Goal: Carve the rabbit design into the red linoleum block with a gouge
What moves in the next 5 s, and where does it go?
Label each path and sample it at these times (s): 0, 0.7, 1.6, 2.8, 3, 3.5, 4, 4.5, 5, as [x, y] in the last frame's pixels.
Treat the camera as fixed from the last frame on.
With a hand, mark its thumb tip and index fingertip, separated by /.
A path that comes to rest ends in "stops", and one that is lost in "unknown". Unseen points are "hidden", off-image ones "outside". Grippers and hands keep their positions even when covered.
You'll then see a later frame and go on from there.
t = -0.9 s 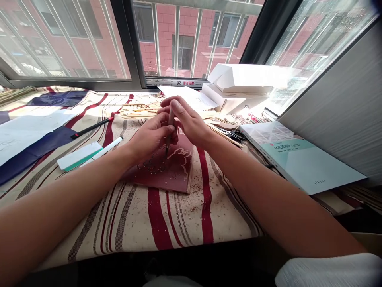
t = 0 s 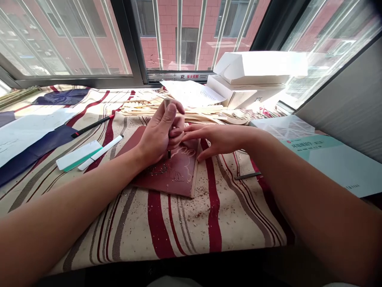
wooden-handled carving gouge: [168, 130] [170, 136] [168, 134] [168, 135] [165, 133] [174, 137] [172, 136] [171, 136] [166, 135]
left hand: [183, 99]/[182, 114] [189, 88]/[178, 128] [177, 87]/[170, 122] [172, 94]/[169, 126] [172, 93]/[169, 126] [188, 89]/[176, 127] [181, 97]/[173, 133] [180, 91]/[173, 125] [171, 99]/[167, 126]
right hand: [197, 160]/[174, 144] [191, 178]/[170, 153] [193, 178]/[169, 149] [193, 179]/[169, 150] [194, 178]/[171, 147] [193, 178]/[172, 151] [193, 177]/[168, 152] [193, 178]/[169, 152] [193, 177]/[169, 148]

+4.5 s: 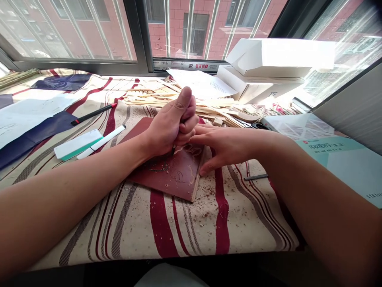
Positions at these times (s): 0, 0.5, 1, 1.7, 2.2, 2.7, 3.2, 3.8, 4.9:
wooden-handled carving gouge: [179, 128] [173, 126] [169, 125] [185, 134] [181, 131] [178, 129] [172, 127] [169, 133] [172, 123]
left hand: [194, 75]/[183, 116] [182, 85]/[176, 116] [176, 67]/[173, 114] [227, 85]/[190, 125] [198, 77]/[180, 124] [199, 79]/[182, 118] [188, 79]/[174, 115] [184, 75]/[175, 121] [207, 64]/[183, 121]

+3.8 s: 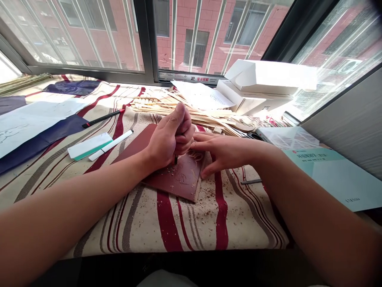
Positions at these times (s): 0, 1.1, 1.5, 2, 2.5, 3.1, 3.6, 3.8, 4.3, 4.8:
wooden-handled carving gouge: [178, 139] [179, 131] [180, 128] [174, 132] [183, 129] [183, 130] [182, 133] [183, 135] [180, 137] [178, 138]
left hand: [193, 94]/[182, 129] [212, 88]/[190, 129] [193, 80]/[183, 120] [173, 90]/[175, 121] [183, 89]/[180, 123] [194, 90]/[186, 125] [201, 97]/[186, 129] [212, 102]/[188, 136] [195, 99]/[186, 128] [195, 101]/[184, 134]
right hand: [200, 177]/[179, 150] [201, 177]/[178, 148] [199, 177]/[178, 146] [200, 177]/[178, 144] [200, 177]/[178, 146] [195, 179]/[178, 147] [187, 184]/[177, 150] stops

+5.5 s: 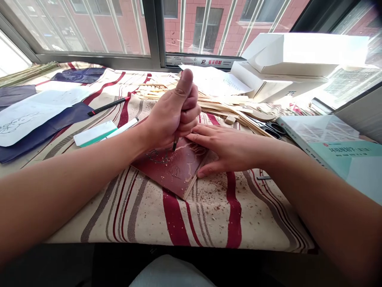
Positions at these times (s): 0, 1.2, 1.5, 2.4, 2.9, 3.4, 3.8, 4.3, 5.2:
wooden-handled carving gouge: [180, 118] [176, 114] [183, 119] [172, 119] [172, 118] [174, 117] [152, 97] [176, 115] [179, 115]
left hand: [189, 64]/[185, 106] [180, 63]/[180, 103] [197, 72]/[189, 110] [168, 66]/[172, 103] [173, 61]/[175, 104] [170, 59]/[169, 105] [133, 32]/[145, 87] [181, 60]/[179, 109] [181, 68]/[181, 105]

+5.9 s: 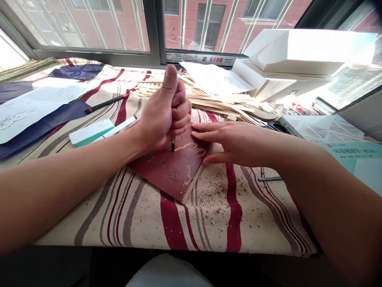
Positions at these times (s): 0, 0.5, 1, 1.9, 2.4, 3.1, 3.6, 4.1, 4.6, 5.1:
wooden-handled carving gouge: [173, 116] [171, 118] [175, 116] [176, 118] [170, 114] [170, 116] [167, 104] [178, 119] [183, 120] [177, 119]
red linoleum block with rabbit design: [167, 152] [166, 153] [166, 153] [164, 153] [162, 147] [164, 148] [162, 147] stops
left hand: [173, 62]/[173, 103] [183, 59]/[175, 107] [182, 60]/[173, 105] [177, 66]/[178, 106] [173, 63]/[172, 101] [182, 65]/[175, 104] [168, 50]/[167, 94] [199, 72]/[184, 111] [213, 73]/[189, 112] [217, 81]/[191, 121]
right hand: [203, 160]/[189, 137] [202, 162]/[188, 139] [201, 161]/[188, 139] [192, 174]/[181, 135] [189, 172]/[182, 131] [189, 170]/[182, 132] [189, 172]/[183, 130] [189, 172]/[183, 133] [188, 172]/[184, 138] [188, 171]/[181, 134]

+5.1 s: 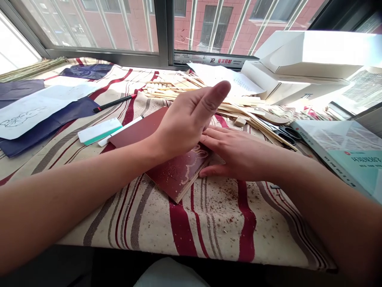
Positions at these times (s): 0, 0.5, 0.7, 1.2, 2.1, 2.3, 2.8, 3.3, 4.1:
wooden-handled carving gouge: [189, 121] [183, 119] [193, 122] [191, 120] [183, 119] [185, 119] [183, 125] [196, 117] [207, 141]
left hand: [234, 83]/[205, 124] [201, 63]/[191, 110] [215, 71]/[197, 114] [211, 74]/[197, 113] [202, 71]/[189, 112] [208, 69]/[192, 113] [213, 81]/[219, 81] [162, 153]/[176, 137] [171, 132]/[179, 126]
right hand: [195, 174]/[189, 135] [196, 176]/[189, 132] [195, 174]/[190, 141] [196, 174]/[193, 145] [196, 174]/[190, 133] [197, 175]/[191, 135] [176, 120]/[184, 123] [182, 106]/[187, 119] [209, 145]/[196, 147]

